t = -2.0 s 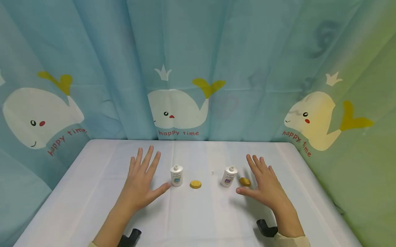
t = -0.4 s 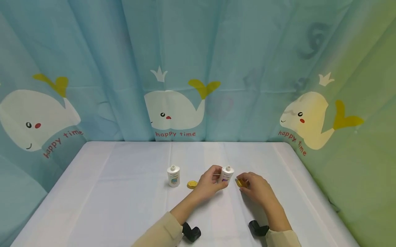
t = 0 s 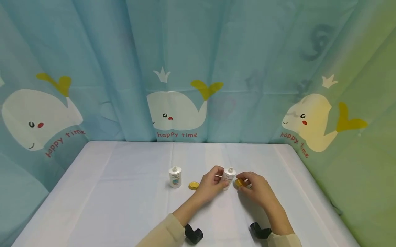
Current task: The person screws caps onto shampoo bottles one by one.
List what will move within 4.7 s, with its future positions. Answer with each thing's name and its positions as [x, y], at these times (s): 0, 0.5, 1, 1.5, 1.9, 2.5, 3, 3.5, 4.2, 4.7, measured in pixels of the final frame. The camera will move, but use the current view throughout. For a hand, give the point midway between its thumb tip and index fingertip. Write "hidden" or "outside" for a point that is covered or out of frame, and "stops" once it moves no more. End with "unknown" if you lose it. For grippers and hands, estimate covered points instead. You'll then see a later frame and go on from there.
white shampoo bottle with purple label: [228, 179] [219, 185] [208, 191] [208, 191] [208, 194] [208, 195] [206, 193] [206, 192] [205, 196] [206, 200]
gold bottle cap: [240, 183] [233, 178] [221, 179] [219, 180] [222, 184] [222, 186] [219, 184] [218, 183] [218, 186] [220, 192]
left hand: [227, 178] [218, 186] [210, 190] [210, 191] [212, 193] [211, 193] [209, 192] [209, 191] [208, 194] [210, 201]
right hand: [239, 183] [232, 179] [225, 183] [223, 186] [223, 189] [224, 193] [222, 190] [221, 188] [220, 191] [218, 196]

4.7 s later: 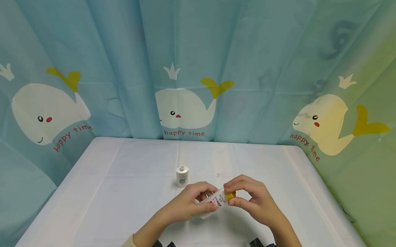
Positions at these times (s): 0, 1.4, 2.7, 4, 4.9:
white shampoo bottle with purple label: [214, 202] [214, 199] [235, 184] [240, 181] [240, 181]
gold bottle cap: [230, 196] [230, 192] [238, 175] [244, 172] [244, 172]
left hand: [218, 203] [218, 200] [235, 181] [203, 173] [177, 167]
right hand: [228, 199] [227, 195] [241, 179] [252, 167] [196, 183]

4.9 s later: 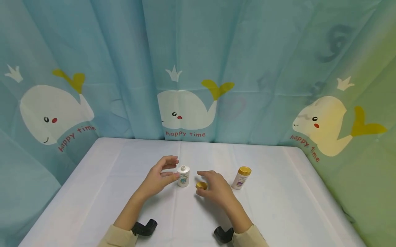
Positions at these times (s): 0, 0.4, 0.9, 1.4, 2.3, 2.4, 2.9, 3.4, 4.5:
white shampoo bottle with green label: [184, 177] [183, 177] [183, 177] [192, 182] [190, 183] stops
gold bottle cap: [201, 185] [201, 189] [205, 191] [208, 170] [204, 174] [204, 174] [205, 178] stops
left hand: [178, 167] [184, 175] [185, 175] [195, 181] stops
right hand: [197, 183] [197, 193] [203, 191] [209, 173] [207, 178] [207, 178] [208, 182] stops

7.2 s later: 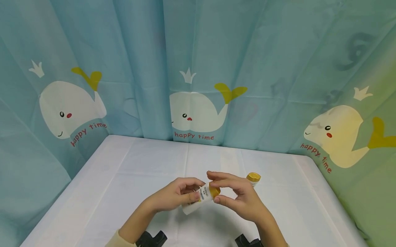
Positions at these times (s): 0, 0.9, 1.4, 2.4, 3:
white shampoo bottle with green label: [198, 199] [201, 194] [200, 194] [200, 193] [201, 190]

